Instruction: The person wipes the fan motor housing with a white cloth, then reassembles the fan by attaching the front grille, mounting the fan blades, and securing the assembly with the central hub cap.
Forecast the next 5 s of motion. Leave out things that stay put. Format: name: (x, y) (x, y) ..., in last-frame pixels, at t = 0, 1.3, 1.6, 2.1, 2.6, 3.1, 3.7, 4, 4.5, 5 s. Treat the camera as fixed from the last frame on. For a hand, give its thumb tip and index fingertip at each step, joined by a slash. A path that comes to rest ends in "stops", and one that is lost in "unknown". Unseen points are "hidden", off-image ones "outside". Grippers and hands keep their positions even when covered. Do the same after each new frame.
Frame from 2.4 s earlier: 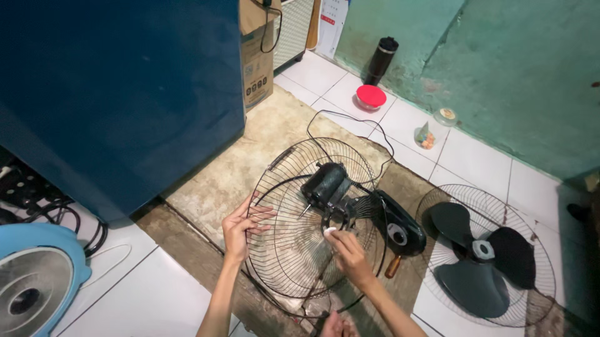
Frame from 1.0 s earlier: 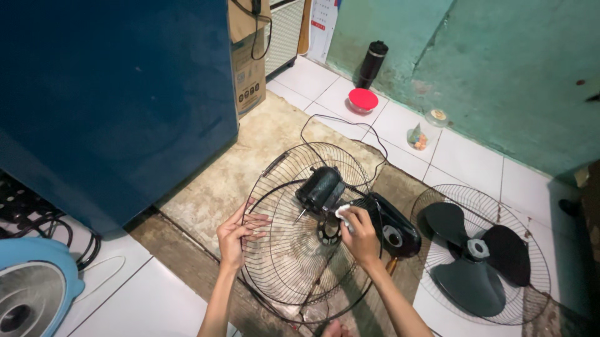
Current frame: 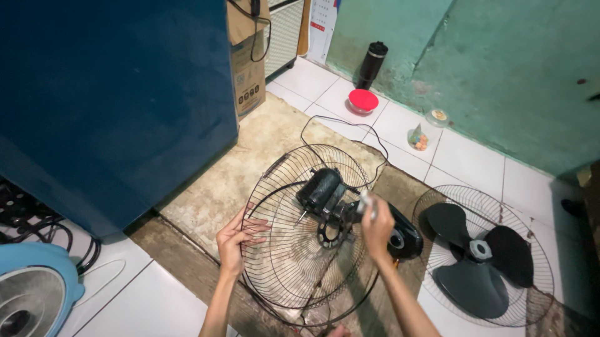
white cloth: (367, 203) (331, 211) (355, 164) (376, 201) (348, 217) (348, 201) (344, 174) (360, 214) (354, 221) (370, 220)
right hand: (370, 202)/(370, 194) (352, 232)/(337, 215) (360, 169)/(357, 153) (386, 205)/(380, 191) (354, 241)/(348, 214) (350, 208)/(352, 187) (347, 191)/(349, 171) (371, 220)/(364, 206) (351, 234)/(361, 213) (366, 235)/(372, 217)

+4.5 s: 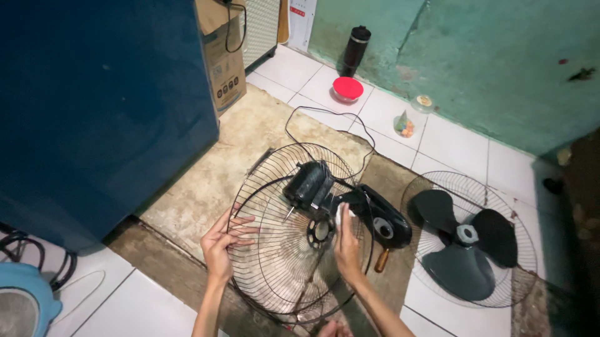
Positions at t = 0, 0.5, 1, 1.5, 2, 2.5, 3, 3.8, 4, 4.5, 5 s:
white cloth: (341, 213) (358, 211) (362, 212) (365, 211) (348, 244) (343, 233) (330, 242) (331, 248) (340, 250) (328, 250) (322, 247)
wire fan grille with perforated hub: (295, 228) (296, 232) (296, 231) (296, 233) (296, 235) (299, 229) (301, 228) (302, 227) (301, 216) stops
right hand: (339, 227)/(348, 205) (354, 226)/(360, 207) (368, 222)/(370, 206) (369, 222)/(375, 206) (358, 252)/(360, 235) (351, 239)/(357, 221) (345, 255)/(341, 239) (333, 252)/(336, 243) (344, 251)/(346, 244) (332, 249)/(336, 243) (327, 245)/(331, 239)

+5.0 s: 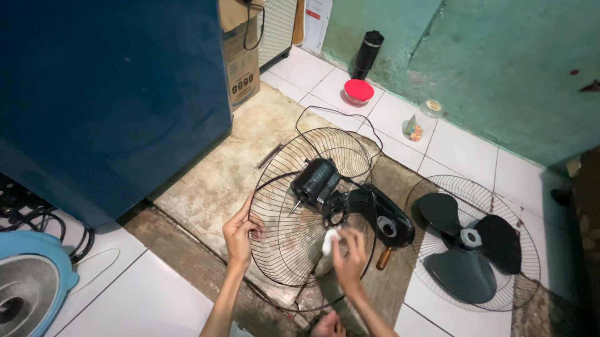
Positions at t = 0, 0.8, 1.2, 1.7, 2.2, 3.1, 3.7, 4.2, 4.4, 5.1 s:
white cloth: (330, 241) (347, 251) (358, 278) (364, 279) (362, 273) (320, 239) (294, 234) (256, 188) (266, 197) (279, 212)
left hand: (252, 227)/(252, 192) (250, 219)/(251, 191) (251, 219)/(251, 193) (249, 220)/(250, 194) (248, 216)/(250, 193) (246, 215)/(246, 193) (246, 210)/(250, 196) (243, 206)/(251, 198) (247, 207)/(253, 196) (243, 212)/(250, 199)
right hand: (336, 239)/(339, 233) (338, 245)/(349, 236) (351, 279)/(366, 257) (368, 296)/(376, 278) (366, 281)/(377, 264) (329, 247)/(317, 233) (304, 243)/(292, 232) (267, 220)/(248, 207) (286, 214)/(270, 205) (287, 212)/(275, 205)

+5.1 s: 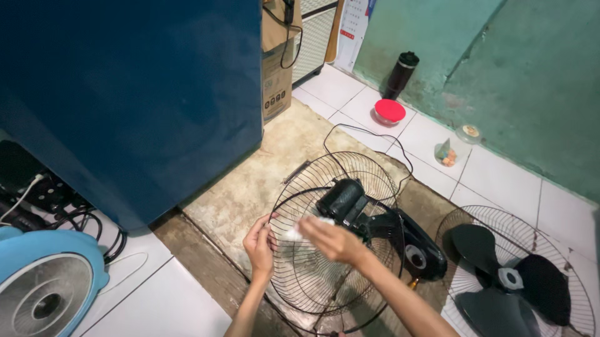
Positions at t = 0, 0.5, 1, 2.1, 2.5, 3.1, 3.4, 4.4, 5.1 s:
white cloth: (302, 229) (296, 218) (309, 204) (352, 171) (362, 171) (391, 182) (383, 172) (402, 233) (402, 250)
right hand: (310, 230)/(299, 222) (304, 228)/(293, 217) (310, 214)/(305, 208) (351, 182)/(349, 171) (363, 174)/(361, 168) (390, 189)/(391, 182) (382, 187)/(382, 176) (399, 243)/(401, 232) (397, 258)/(399, 248)

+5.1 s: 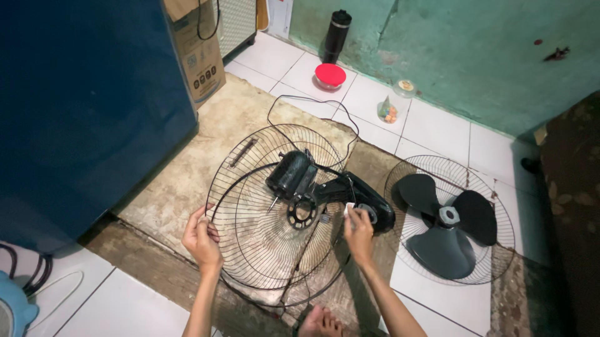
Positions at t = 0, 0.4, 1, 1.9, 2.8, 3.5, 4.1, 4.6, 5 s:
white cloth: (350, 210) (323, 267) (375, 261) (454, 252) (440, 315) stops
wire fan grille with perforated hub: (277, 207) (279, 203) (281, 203) (284, 216) (297, 207) (316, 161) (300, 159) (368, 154) (452, 204)
black fan rim ring: (281, 235) (281, 235) (281, 235) (281, 235) (281, 235) (281, 235) (281, 235) (281, 235) (287, 220)
left hand: (204, 220)/(208, 205) (205, 216)/(211, 202) (204, 212)/(210, 199) (210, 213)/(216, 209) (224, 202)/(228, 219) (201, 132)/(229, 120) (214, 165)/(218, 166) (214, 173)/(224, 175) (228, 212)/(210, 206)
right hand: (349, 217)/(350, 207) (319, 269)/(325, 264) (243, 279)/(228, 271) (449, 261)/(453, 252) (415, 233)/(413, 235) (430, 154)/(435, 127) (414, 159)/(406, 152) (472, 187)/(462, 181) (525, 248)/(521, 247)

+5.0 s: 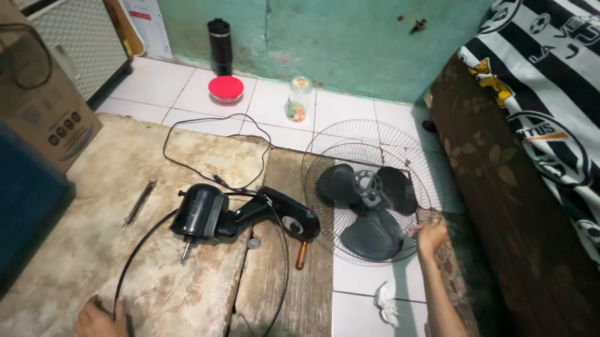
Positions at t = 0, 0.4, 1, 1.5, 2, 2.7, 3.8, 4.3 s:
black fan rim ring: (201, 273) (197, 276) (196, 280) (183, 265) (147, 174) (278, 183) (368, 205) (375, 201)
left hand: (124, 292)/(94, 295) (112, 292)/(105, 293) (97, 296)/(92, 290) (59, 299)/(54, 285) outside (140, 214)/(135, 208) (318, 192)/(307, 170) (289, 195)/(287, 181)
right hand: (434, 217)/(432, 215) (435, 221)/(436, 226) (282, 247)/(290, 245) (278, 233)/(280, 224) (289, 184)/(292, 168) (372, 176)/(376, 166) (431, 202)/(437, 202) (426, 190)/(428, 189)

